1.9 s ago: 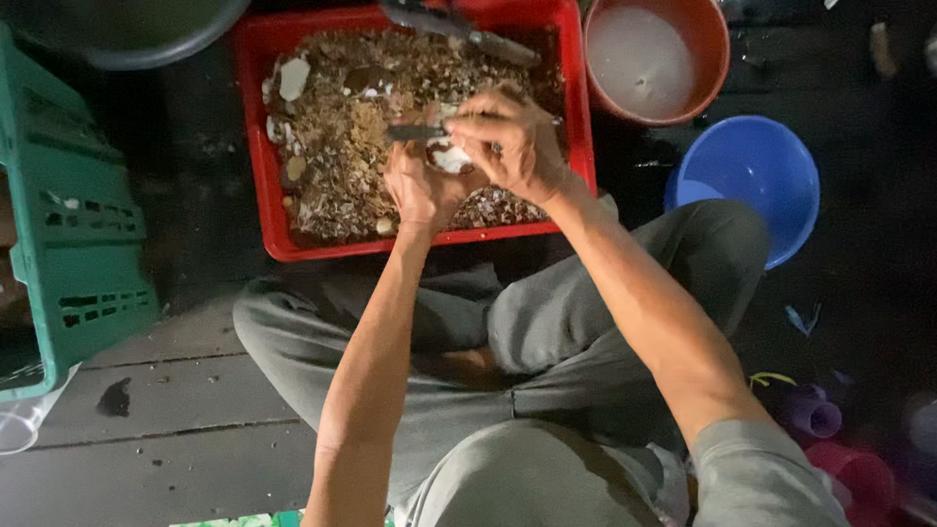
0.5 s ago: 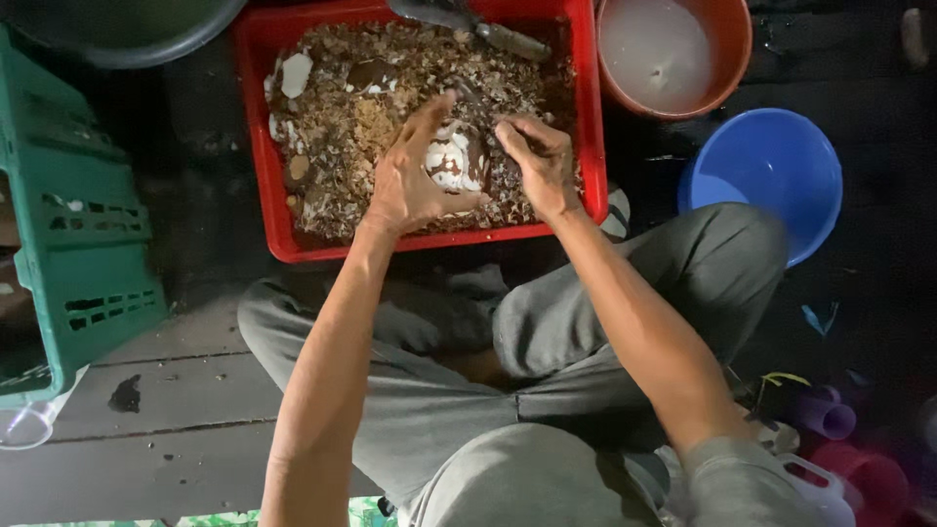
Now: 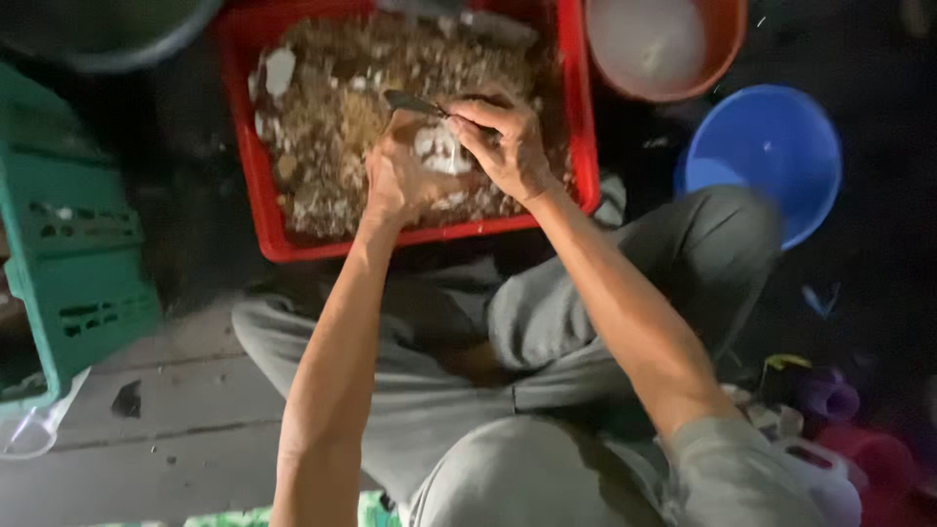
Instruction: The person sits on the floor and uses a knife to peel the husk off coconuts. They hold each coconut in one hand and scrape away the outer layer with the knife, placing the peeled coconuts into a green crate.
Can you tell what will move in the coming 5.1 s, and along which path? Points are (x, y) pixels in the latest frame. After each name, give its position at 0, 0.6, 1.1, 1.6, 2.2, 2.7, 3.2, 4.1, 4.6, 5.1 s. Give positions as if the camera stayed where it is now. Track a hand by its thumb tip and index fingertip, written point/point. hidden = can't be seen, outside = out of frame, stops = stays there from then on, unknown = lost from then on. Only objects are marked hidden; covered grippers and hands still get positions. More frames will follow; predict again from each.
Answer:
small dark peeling knife: (436, 110) (441, 130) (419, 137) (433, 128) (478, 117) (486, 124) (424, 140) (435, 127) (428, 129) (439, 130)
left hand: (475, 177)/(438, 124) (473, 170)/(420, 112) (474, 150)/(422, 105) (480, 172)/(417, 97) (465, 175)/(424, 129) (485, 190)/(417, 95) (466, 161)/(424, 104) (477, 183)/(426, 105) (473, 175)/(435, 116) (470, 175)/(429, 110)
right hand: (456, 134)/(452, 120) (452, 135)/(444, 132) (446, 142)/(440, 125) (459, 135)/(453, 121) (480, 130)/(473, 114) (501, 136)/(491, 126) (444, 147)/(443, 143) (458, 146)/(454, 145) (447, 144)/(441, 142) (461, 140)/(455, 125)

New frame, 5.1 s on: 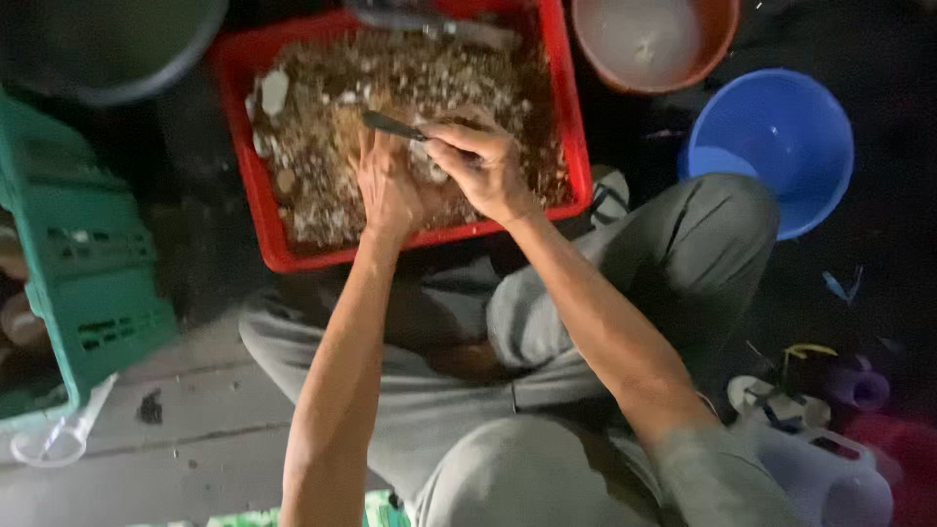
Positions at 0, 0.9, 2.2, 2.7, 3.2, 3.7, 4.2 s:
small dark peeling knife: (414, 133) (447, 133) (430, 116) (461, 122) (439, 116) (432, 109) (442, 111)
left hand: (454, 174)/(407, 114) (446, 208)/(408, 107) (447, 196)/(387, 116) (456, 200)/(410, 118) (444, 183)/(411, 110) (439, 170)/(406, 106) (451, 181)/(404, 112)
right hand: (436, 141)/(431, 126) (459, 142)/(452, 128) (435, 136)/(427, 123) (473, 131)/(464, 118) (449, 144)/(443, 123) (446, 137)/(437, 122) (443, 123)/(433, 106)

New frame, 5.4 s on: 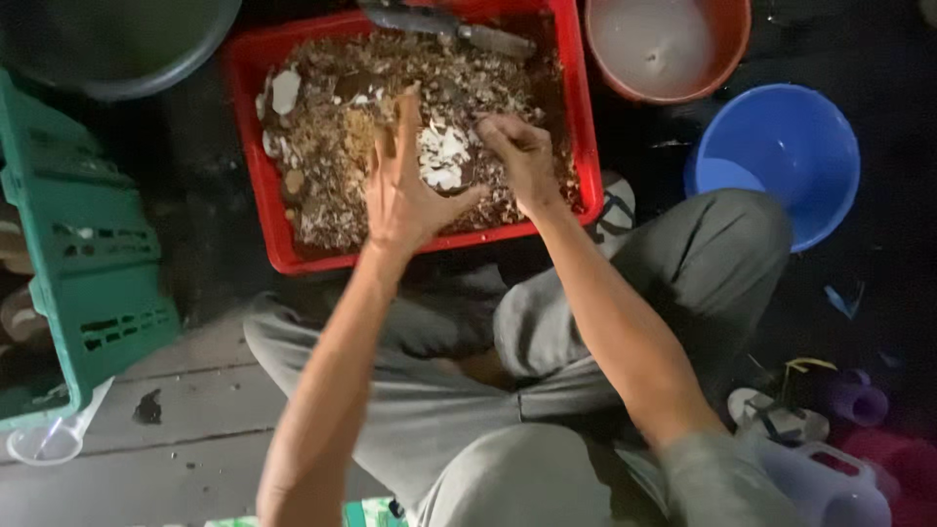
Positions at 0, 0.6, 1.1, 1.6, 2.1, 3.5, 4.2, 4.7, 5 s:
small dark peeling knife: (474, 117) (450, 113) (464, 127) (470, 117) (480, 128) (441, 117) (456, 118) (436, 109) (457, 121)
partly peeled coconut: (444, 157) (442, 154) (439, 158) (446, 149) (426, 140) (434, 156) (440, 146) (434, 149) (434, 157)
left hand: (477, 194)/(417, 84) (461, 188)/(433, 108) (453, 195)/(415, 120) (456, 187)/(425, 118) (469, 145)/(369, 103) (463, 172)/(402, 117) (474, 189)/(400, 108) (464, 178)/(408, 114) (456, 179)/(401, 115)
right hand: (488, 125)/(479, 117) (456, 125)/(450, 113) (462, 136)/(455, 128) (466, 135)/(468, 127) (490, 141)/(482, 131) (450, 134)/(447, 124) (466, 139)/(461, 127) (440, 134)/(439, 124) (452, 142)/(446, 127)

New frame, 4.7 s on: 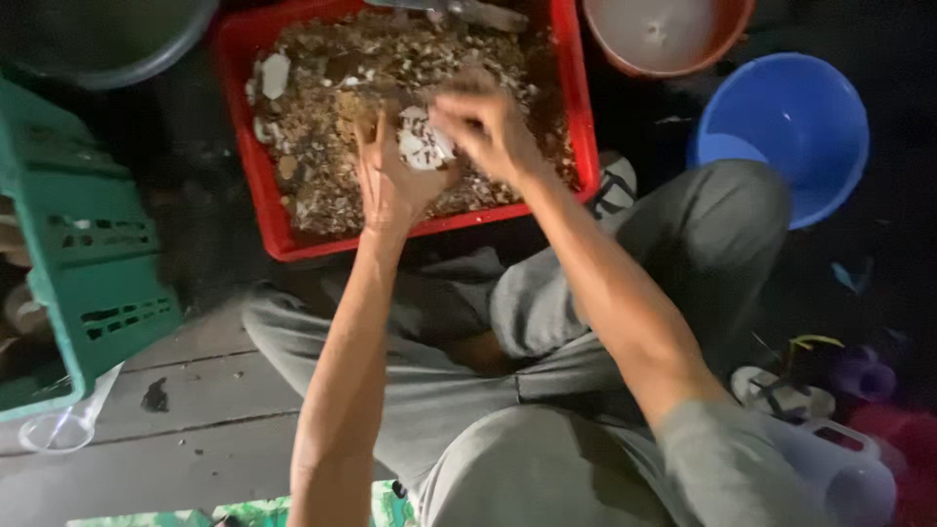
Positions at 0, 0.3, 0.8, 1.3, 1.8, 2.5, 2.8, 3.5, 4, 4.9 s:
small dark peeling knife: (425, 100) (447, 111) (459, 113) (441, 126) (395, 97) (428, 103) (435, 103) (448, 113) (453, 122) (469, 116)
left hand: (456, 169)/(396, 105) (448, 171)/(390, 107) (458, 167)/(388, 94) (451, 180)/(383, 93) (457, 178)/(392, 103) (461, 177)/(403, 111) (458, 171)/(403, 106) (450, 166)/(374, 83) (446, 169)/(376, 91) (452, 173)/(407, 126)
right hand: (430, 125)/(428, 114) (443, 133)/(436, 117) (462, 129)/(458, 113) (456, 139)/(449, 142) (404, 120)/(402, 120) (434, 123)/(428, 106) (439, 124)/(432, 107) (452, 129)/(449, 107) (459, 133)/(454, 116) (480, 130)/(473, 118)

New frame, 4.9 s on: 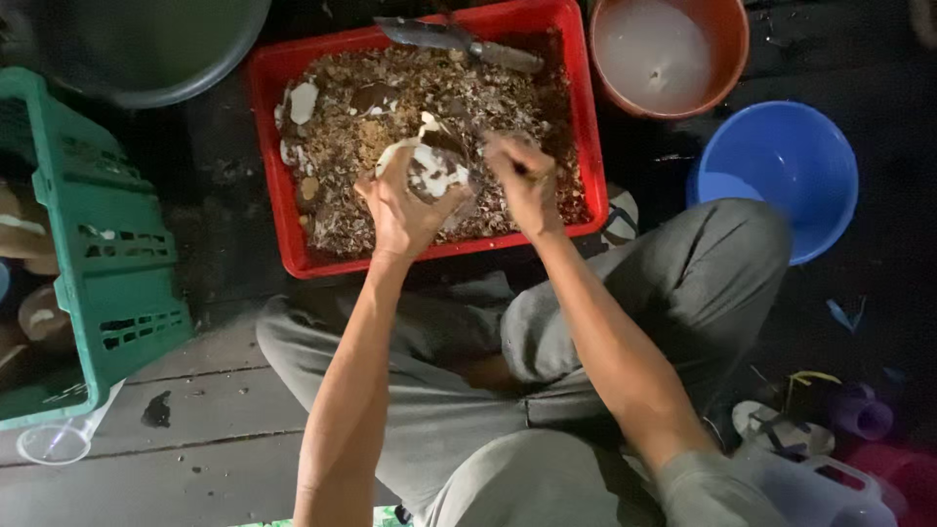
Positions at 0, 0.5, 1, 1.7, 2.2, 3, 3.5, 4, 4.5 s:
small dark peeling knife: (482, 139) (416, 112) (414, 125) (427, 136) (426, 143) (432, 141) (404, 126) (500, 122) (463, 131)
left hand: (463, 192)/(421, 145) (477, 191)/(430, 143) (465, 184)/(425, 142) (471, 184)/(436, 154) (454, 178)/(421, 155) (463, 193)/(411, 163) (462, 192)/(435, 161) (474, 194)/(391, 155) (465, 167)/(389, 135)
right hand: (491, 152)/(484, 141) (428, 124)/(429, 116) (432, 140)/(430, 128) (438, 142)/(438, 147) (440, 149)/(440, 154) (451, 154)/(450, 148) (399, 136)/(406, 144) (511, 132)/(502, 120) (472, 156)/(468, 136)

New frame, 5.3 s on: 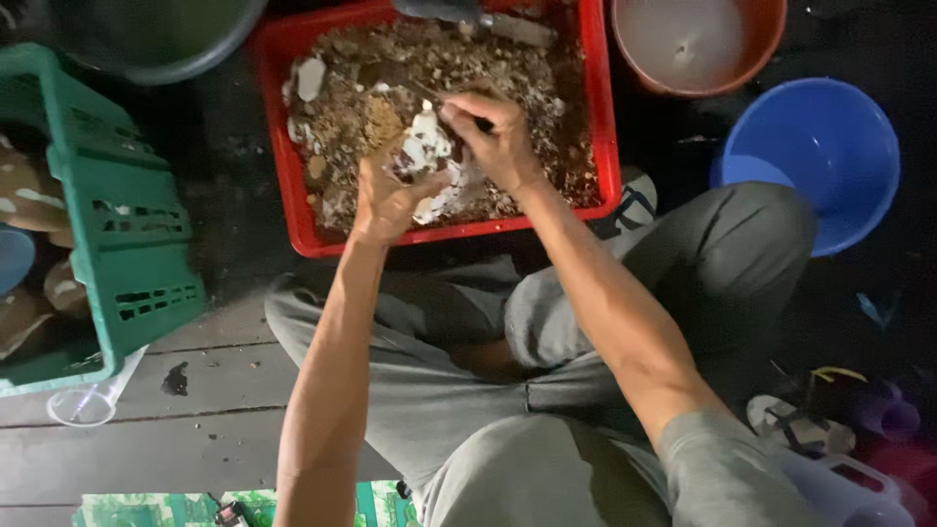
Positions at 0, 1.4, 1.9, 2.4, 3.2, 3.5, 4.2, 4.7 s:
small dark peeling knife: (439, 101) (413, 129) (496, 105) (463, 120) (421, 147) (436, 113) (451, 113) (426, 104)
left hand: (439, 175)/(437, 140) (445, 159)/(445, 138) (425, 191)/(405, 118) (465, 170)/(428, 130) (431, 158)/(437, 134) (458, 171)/(448, 132) (458, 165)/(430, 128) (449, 166)/(438, 131)
right hand: (441, 119)/(434, 115) (438, 137)/(437, 137) (503, 108)/(497, 92) (479, 134)/(472, 123) (441, 149)/(439, 132) (454, 132)/(444, 114) (459, 138)/(456, 118) (448, 130)/(439, 126)

